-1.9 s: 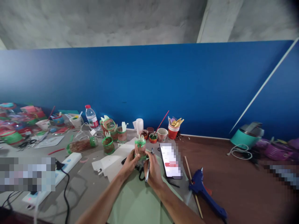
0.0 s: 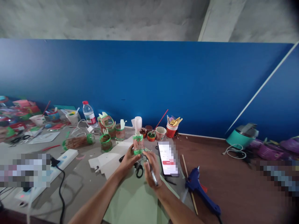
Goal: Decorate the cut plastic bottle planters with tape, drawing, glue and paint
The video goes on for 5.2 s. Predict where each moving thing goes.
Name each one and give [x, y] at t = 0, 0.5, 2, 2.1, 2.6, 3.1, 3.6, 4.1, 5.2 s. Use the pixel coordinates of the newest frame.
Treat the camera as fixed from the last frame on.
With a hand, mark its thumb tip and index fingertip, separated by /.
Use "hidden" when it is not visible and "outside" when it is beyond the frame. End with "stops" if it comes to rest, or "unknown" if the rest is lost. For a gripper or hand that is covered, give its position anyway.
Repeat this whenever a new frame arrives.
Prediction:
pen: [151, 170] [151, 168] [153, 164] [154, 164] [153, 164] [154, 164] [156, 163] [159, 158] [158, 157]
right hand: [146, 163]/[143, 152] [145, 160]/[145, 151] [148, 155]/[146, 150] [148, 155]/[146, 151] [148, 155]/[146, 151] [148, 155]/[146, 150] [149, 153]/[148, 149] [150, 151]/[149, 149] [150, 150]/[150, 150]

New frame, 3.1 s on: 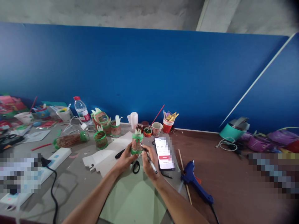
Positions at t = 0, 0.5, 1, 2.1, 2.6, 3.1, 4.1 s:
pen: [150, 160] [152, 159] [155, 154] stops

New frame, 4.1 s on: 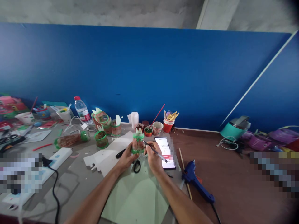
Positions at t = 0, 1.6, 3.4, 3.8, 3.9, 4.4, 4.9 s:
pen: [156, 152] [153, 153] [153, 153] [153, 153] [154, 153] [150, 144] [155, 151]
right hand: [147, 145]/[146, 145] [145, 147]/[145, 146] [145, 147]/[144, 145] [144, 148]/[143, 146] [145, 146]/[145, 145] [153, 141]/[152, 145] [145, 147]/[144, 146]

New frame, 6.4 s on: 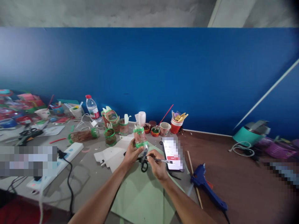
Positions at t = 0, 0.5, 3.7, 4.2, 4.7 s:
small brown bottle planter with green tape: [140, 138] [136, 136] hidden hidden [94, 106]
left hand: [144, 146]/[140, 138] [137, 142]/[135, 134] unknown
right hand: [148, 156]/[147, 159] [147, 155]/[147, 161] [151, 150]/[149, 158] [150, 149]/[148, 158] [149, 150]/[147, 159]

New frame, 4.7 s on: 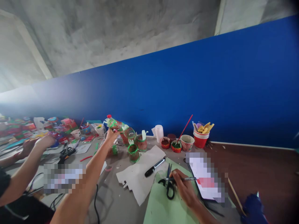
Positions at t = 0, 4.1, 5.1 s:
small brown bottle planter with green tape: [114, 124] [150, 136] [150, 136]
tall brown bottle planter with green tape: [112, 151] hidden [144, 176]
pen: [186, 179] [184, 179] [178, 183]
right hand: [173, 171]/[172, 181] [172, 171]/[172, 182] [168, 173]/[162, 172]

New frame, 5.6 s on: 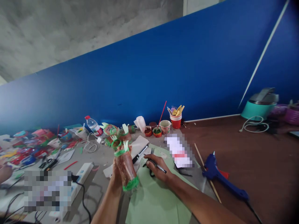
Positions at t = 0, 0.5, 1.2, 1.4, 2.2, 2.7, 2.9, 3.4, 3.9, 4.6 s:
tall brown bottle planter with green tape: [126, 169] [134, 165] [147, 155] [147, 155] [151, 148] [153, 146] [153, 145] [154, 143] [153, 145] [152, 145]
pen: [157, 166] [154, 169] [163, 160] [163, 161] [162, 158] stops
black marker: [141, 153] [141, 153] [141, 153] [141, 153] [141, 153] [140, 154] [140, 151] [141, 149] [139, 147] [136, 145]
right hand: [147, 161]/[143, 159] [143, 169]/[142, 156] [153, 156]/[147, 150] [152, 157]/[146, 149] [153, 153]/[155, 143] [155, 150]/[159, 141] [156, 150]/[158, 141] [157, 149]/[160, 141] [156, 150]/[159, 142] [155, 150]/[158, 142]

